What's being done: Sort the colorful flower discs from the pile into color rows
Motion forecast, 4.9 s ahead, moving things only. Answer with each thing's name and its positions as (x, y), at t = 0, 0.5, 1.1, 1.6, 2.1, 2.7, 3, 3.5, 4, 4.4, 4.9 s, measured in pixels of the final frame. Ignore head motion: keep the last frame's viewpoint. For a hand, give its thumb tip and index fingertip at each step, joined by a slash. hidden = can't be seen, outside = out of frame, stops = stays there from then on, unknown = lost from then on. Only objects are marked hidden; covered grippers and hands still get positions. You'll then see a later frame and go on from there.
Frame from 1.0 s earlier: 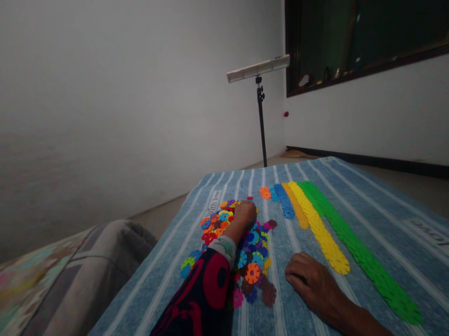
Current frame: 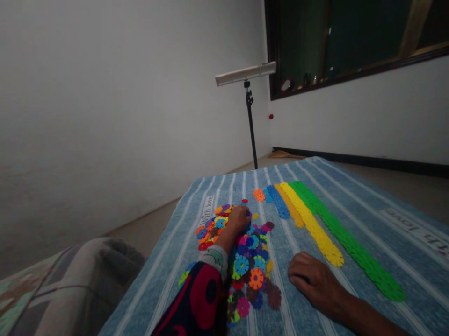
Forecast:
left hand: (247, 217)/(248, 215) (246, 218)/(246, 217) (248, 216)/(246, 214) (251, 213)/(250, 212) (251, 214)/(250, 211) (251, 200)/(250, 195) (249, 198)/(249, 196) (248, 198)/(249, 194) (235, 199)/(237, 199) (248, 199)/(248, 197) (249, 197)/(247, 200)

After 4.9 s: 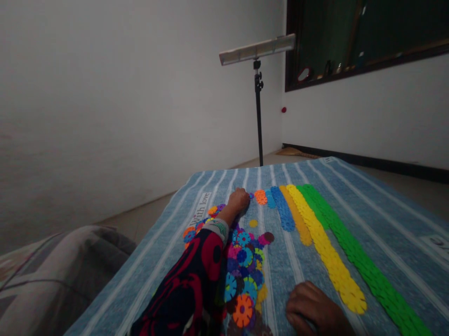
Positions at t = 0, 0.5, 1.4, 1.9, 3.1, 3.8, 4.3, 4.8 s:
light blue flower disc: hidden hidden hidden hidden hidden (238, 203) (267, 202) (269, 206)
left hand: (249, 198)/(247, 201) (244, 194)/(245, 196) (267, 201)/(268, 203) (264, 208)/(266, 206) (237, 204)/(236, 205) (238, 205)/(237, 204) (264, 205)/(265, 208) (263, 206)/(264, 205)

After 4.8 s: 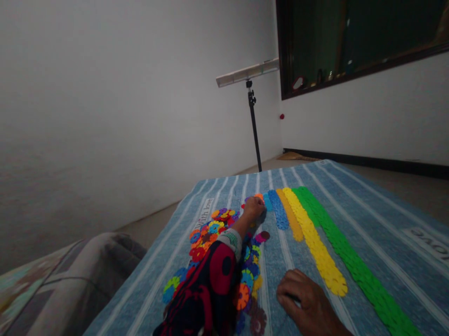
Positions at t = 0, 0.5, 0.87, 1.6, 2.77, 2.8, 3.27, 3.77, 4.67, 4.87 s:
left hand: (262, 208)/(263, 207) (226, 210)/(228, 209) (218, 214)/(221, 211) (224, 215)/(226, 213) (249, 203)/(250, 199) (250, 203)/(250, 199) (232, 215)/(235, 213) (230, 231)/(233, 230) (240, 231)/(242, 228) (241, 231)/(242, 228)

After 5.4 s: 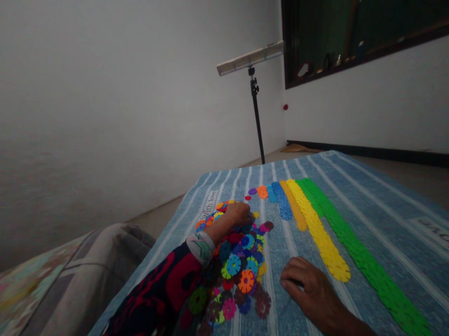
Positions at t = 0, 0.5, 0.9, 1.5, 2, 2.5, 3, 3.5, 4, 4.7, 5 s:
left hand: (250, 220)/(244, 215) (249, 221)/(247, 217) (248, 196)/(247, 193) (252, 193)/(252, 190) (246, 193)/(245, 188) (215, 211)/(216, 210) (224, 214)/(224, 213) (216, 212)/(217, 213) (215, 219)/(215, 221) (218, 235)/(221, 224) (220, 255)/(229, 228)

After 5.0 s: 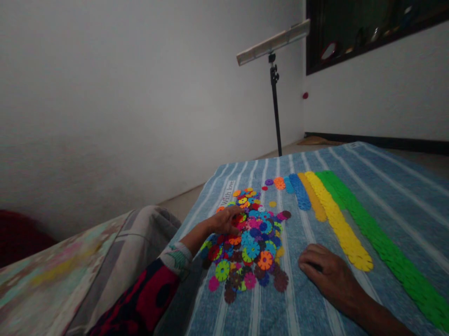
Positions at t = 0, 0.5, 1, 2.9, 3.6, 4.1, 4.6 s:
left hand: (238, 235)/(246, 213) (241, 220)/(246, 215) (226, 208)/(231, 205) (244, 210)/(247, 211) (251, 209)/(252, 210) (246, 206)/(246, 197) (242, 203)/(242, 201)

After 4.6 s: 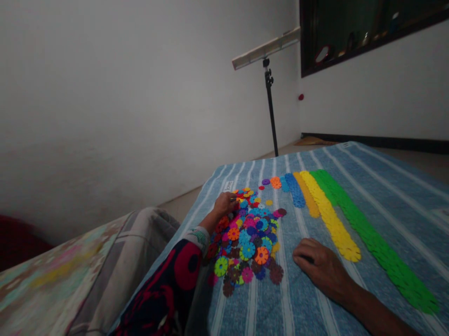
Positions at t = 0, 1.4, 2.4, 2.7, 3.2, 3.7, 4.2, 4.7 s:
left hand: (239, 202)/(240, 201) (235, 219)/(236, 220) (251, 223)/(253, 220) (280, 252)/(282, 241) (240, 224)/(245, 223) (233, 226)/(238, 226) (213, 227)/(215, 224) (209, 228)/(211, 225)

